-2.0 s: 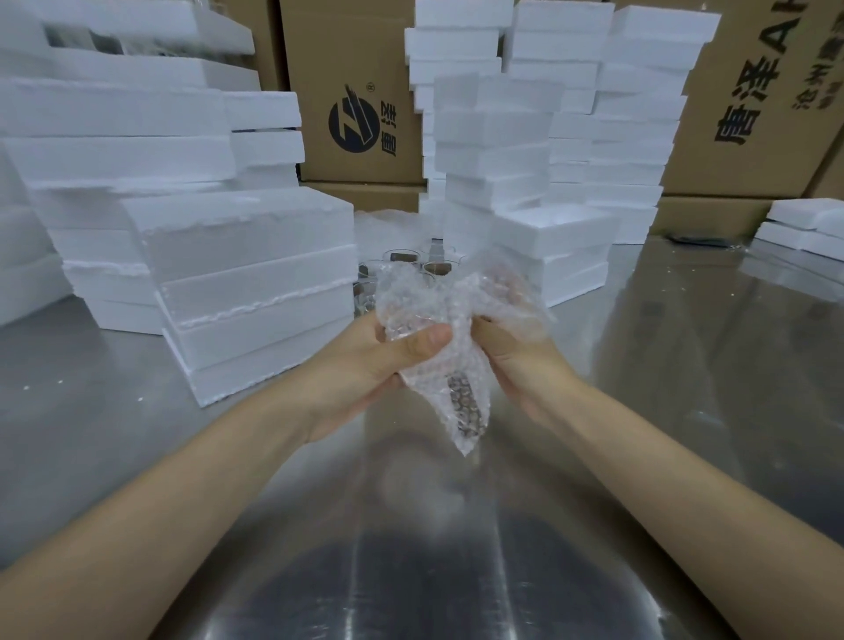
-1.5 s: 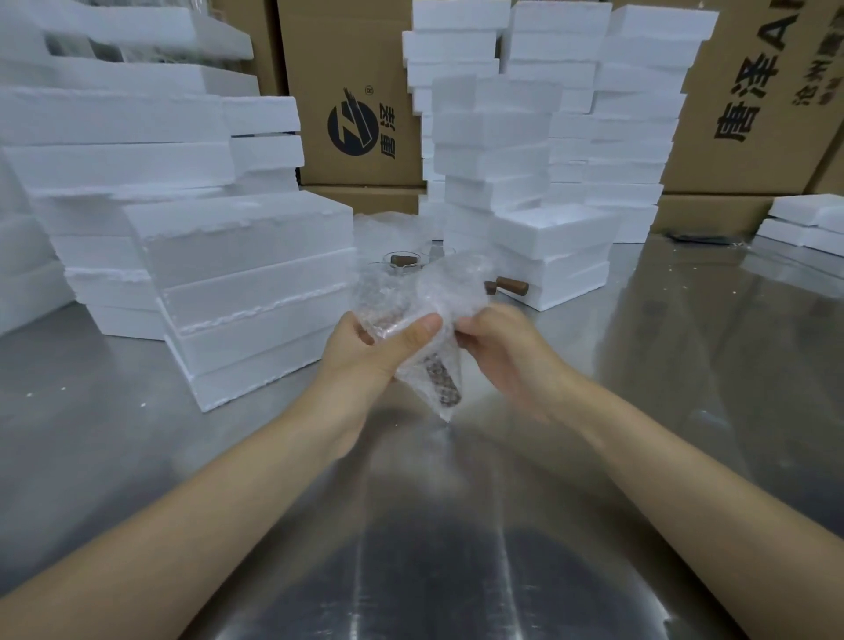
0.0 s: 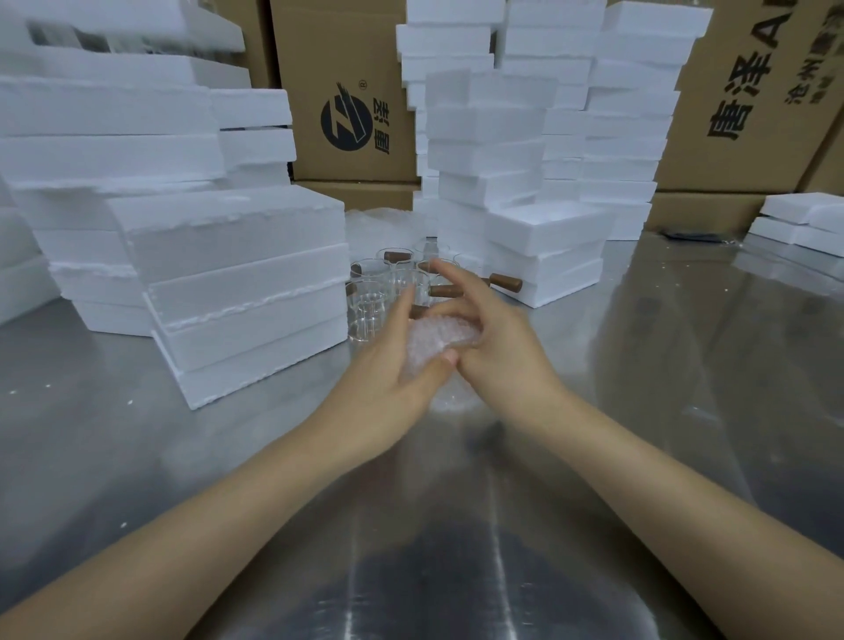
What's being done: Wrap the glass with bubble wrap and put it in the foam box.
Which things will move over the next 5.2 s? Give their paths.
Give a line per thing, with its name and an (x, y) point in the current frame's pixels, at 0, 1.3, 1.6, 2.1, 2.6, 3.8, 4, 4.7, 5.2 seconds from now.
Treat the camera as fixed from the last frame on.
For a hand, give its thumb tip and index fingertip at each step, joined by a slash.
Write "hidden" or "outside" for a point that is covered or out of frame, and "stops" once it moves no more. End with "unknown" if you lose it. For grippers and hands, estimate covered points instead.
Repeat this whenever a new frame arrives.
glass cup with wooden handle: (440, 343) (403, 335) (407, 345) (406, 345) (418, 346) (409, 337) (406, 336) (450, 307) (418, 312)
bubble wrap bag: (440, 348) (403, 335) (407, 347) (406, 345) (421, 355) (415, 334) (411, 333) (447, 307) (418, 315)
left hand: (460, 345)/(428, 274) (378, 311)/(397, 336) (382, 337)/(377, 372) (391, 365)/(364, 385) (403, 332)/(418, 317) (376, 346)/(403, 328) (370, 331)/(382, 346) (449, 349)/(423, 294) (406, 344)/(407, 338)
right hand: (455, 352)/(425, 261) (410, 322)/(405, 283) (420, 325)/(409, 304) (418, 340)/(406, 313) (427, 328)/(410, 325) (398, 357)/(380, 340) (380, 364)/(368, 336) (462, 287)/(461, 289) (505, 216)/(496, 188)

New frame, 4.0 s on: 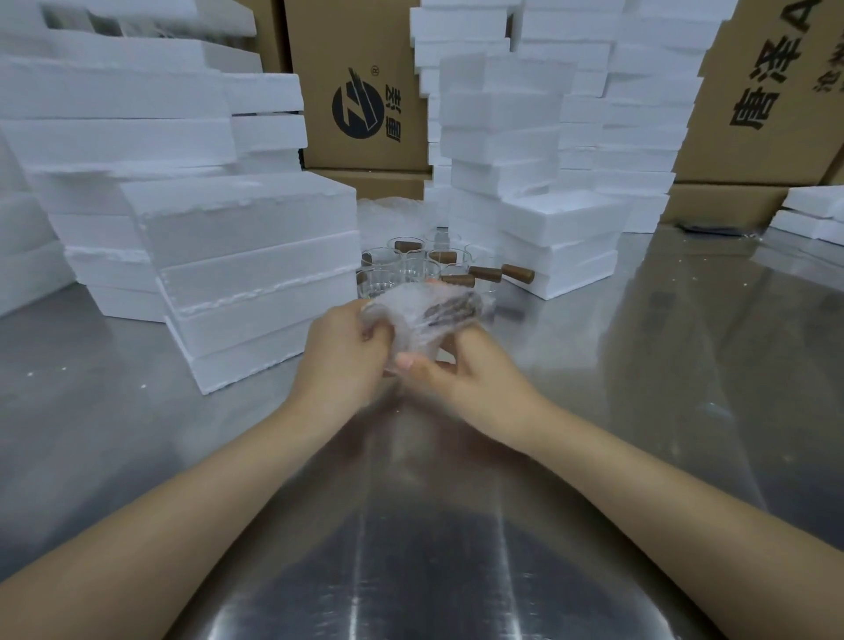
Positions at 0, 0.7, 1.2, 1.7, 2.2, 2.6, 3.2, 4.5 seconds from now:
glass cup with wooden handle: (417, 325) (462, 296) (429, 301) (409, 296) (420, 303) (423, 308) (425, 314) (440, 304)
bubble wrap bag: (422, 322) (459, 296) (428, 303) (408, 297) (419, 304) (422, 308) (424, 314) (440, 303)
white foam box tray: (505, 73) (505, 73) (505, 73) (483, 72) (482, 71) (484, 58) (465, 74) (481, 356)
left hand: (381, 319)/(392, 335) (460, 339)/(435, 282) (416, 333)/(417, 327) (373, 341)/(398, 327) (382, 360)/(410, 339) (389, 360)/(414, 347) (396, 367)/(417, 353) (402, 323)/(420, 318)
right hand: (391, 352)/(379, 323) (475, 276)/(473, 279) (519, 204)/(511, 175) (470, 86)/(485, 45) (465, 95)/(490, 49) (491, 58)/(507, 45) (427, 90)/(446, 28) (519, 298)/(520, 312)

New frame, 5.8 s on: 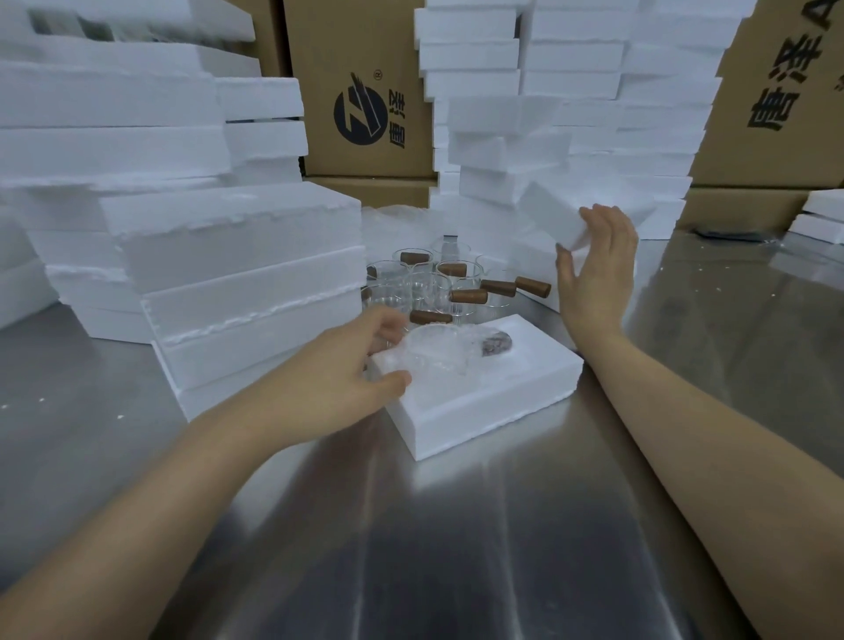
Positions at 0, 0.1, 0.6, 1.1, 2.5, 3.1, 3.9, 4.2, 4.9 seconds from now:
white foam box tray: (477, 383) (481, 379) (484, 375) (491, 373) (486, 396) (488, 398) (503, 393) (509, 398) (358, 235)
white foam box lid: (580, 209) (602, 193) (675, 205) (522, 240) (482, 335) (490, 338) (508, 333) (511, 337) (361, 139)
stack of white foam boxes: (244, 293) (244, 293) (244, 293) (244, 293) (244, 293) (244, 293) (237, 298) (187, 314) (115, 345)
left hand: (409, 371)/(414, 325) (408, 367)/(396, 341) (440, 432)/(415, 377) (416, 411)/(414, 362) (430, 383)/(392, 310) (392, 315)/(397, 312) (369, 347)/(373, 303) (342, 357)/(345, 337) (377, 340)/(367, 347)
right hand: (571, 246)/(586, 212) (589, 237)/(607, 205) (640, 276)/(708, 259) (598, 258)/(599, 247) (549, 294)/(532, 269) (534, 380)/(535, 284) (564, 395)/(555, 283) (571, 396)/(554, 283) (428, 234)/(451, 104)

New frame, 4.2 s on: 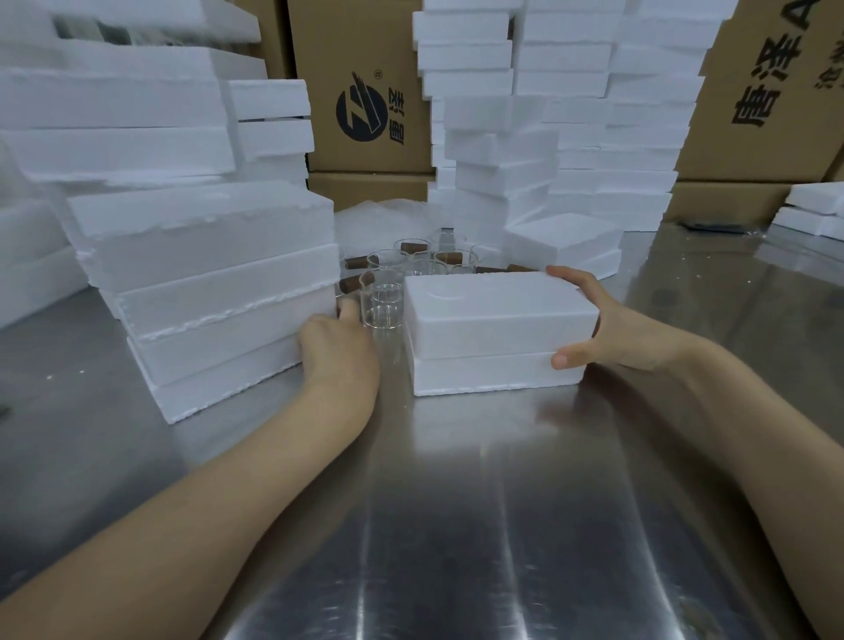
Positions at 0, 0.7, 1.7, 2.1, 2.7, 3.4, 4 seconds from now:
white foam box tray: (500, 372) (363, 222) (133, 194) stops
white foam box lid: (500, 314) (370, 138) (122, 115) stops
stack of white foam boxes: (214, 293) (152, 318) stops
white foam box half: (563, 239) (563, 239) (563, 239) (563, 239) (557, 231) (541, 226) (613, 220)
left hand: (349, 334)/(351, 318) (380, 317)/(372, 323) (423, 368)/(464, 335) (390, 339)/(398, 328) (393, 339)/(406, 338) (394, 339)/(407, 336) (380, 332)/(393, 311)
right hand: (552, 364)/(539, 267) (426, 218)/(445, 107) (334, 148)/(325, 171) (546, 255)/(543, 282) (551, 248)/(564, 230) (518, 254)/(517, 239) (620, 245)/(646, 232)

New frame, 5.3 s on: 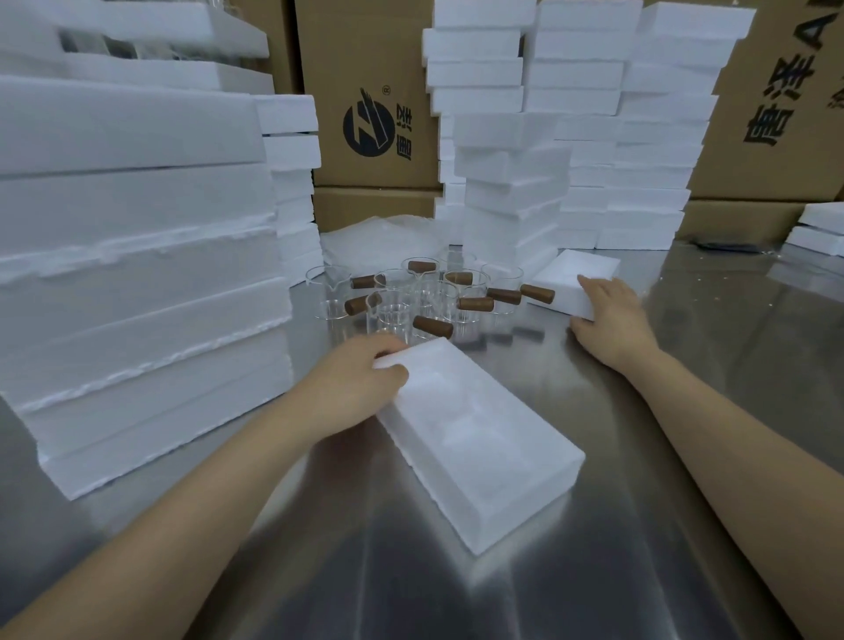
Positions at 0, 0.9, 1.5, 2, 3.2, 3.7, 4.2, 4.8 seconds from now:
white foam box half: (475, 435) (455, 422) (447, 426) stops
white foam box half: (571, 282) (564, 399) (536, 391) stops
glass cup with wooden handle: (506, 288) (506, 288) (506, 288) (499, 284) (414, 314) (351, 304) (358, 290) (401, 296)
bubble wrap bag: hidden hidden hidden hidden hidden (357, 235) (357, 239) (478, 270)
left hand: (403, 363)/(416, 365) (402, 369)/(386, 356) (401, 306)/(398, 314) (424, 332)/(407, 373) (445, 301)/(409, 268) (402, 276)/(347, 267) (424, 296)/(354, 247) (458, 318)/(408, 247)
right hand: (579, 317)/(585, 275) (629, 457)/(622, 444) (588, 310)/(578, 295) (529, 300)/(533, 276) (480, 296)/(468, 296) (369, 215)/(359, 229) (377, 217)/(370, 213) (502, 218)/(528, 251)

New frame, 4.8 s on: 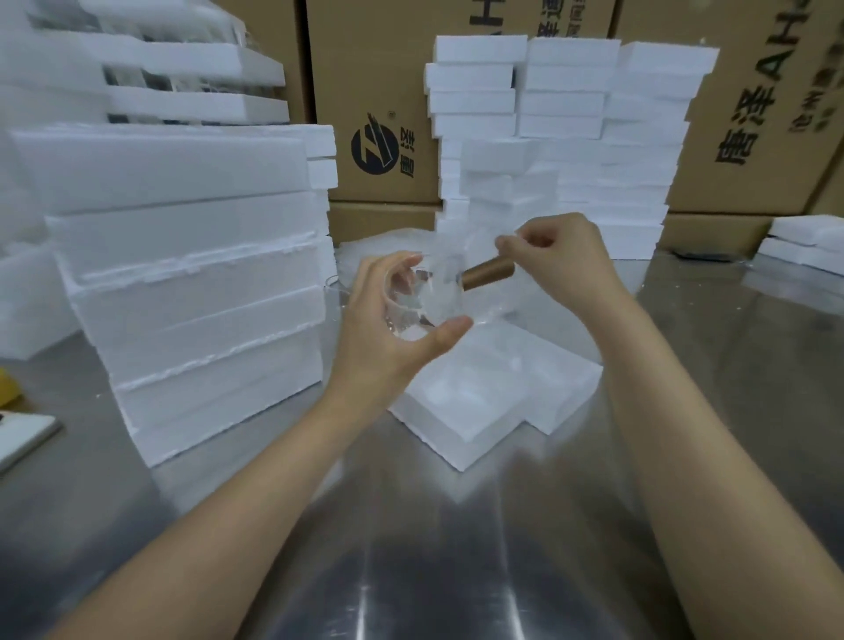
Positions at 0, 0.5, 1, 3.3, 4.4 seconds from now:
glass cup with wooden handle: (425, 297) (421, 324) (409, 318) (400, 303) (462, 328)
bubble wrap bag: (481, 277) (441, 292) (436, 326) (462, 299) (472, 291)
left hand: (470, 314)/(428, 259) (455, 345)/(419, 291) (418, 300)/(400, 278) (435, 281)/(395, 267) (486, 357)/(481, 323)
right hand: (500, 235)/(522, 262) (465, 288)/(459, 276) (424, 343)/(424, 342) (453, 311)/(449, 297) (489, 294)/(485, 275)

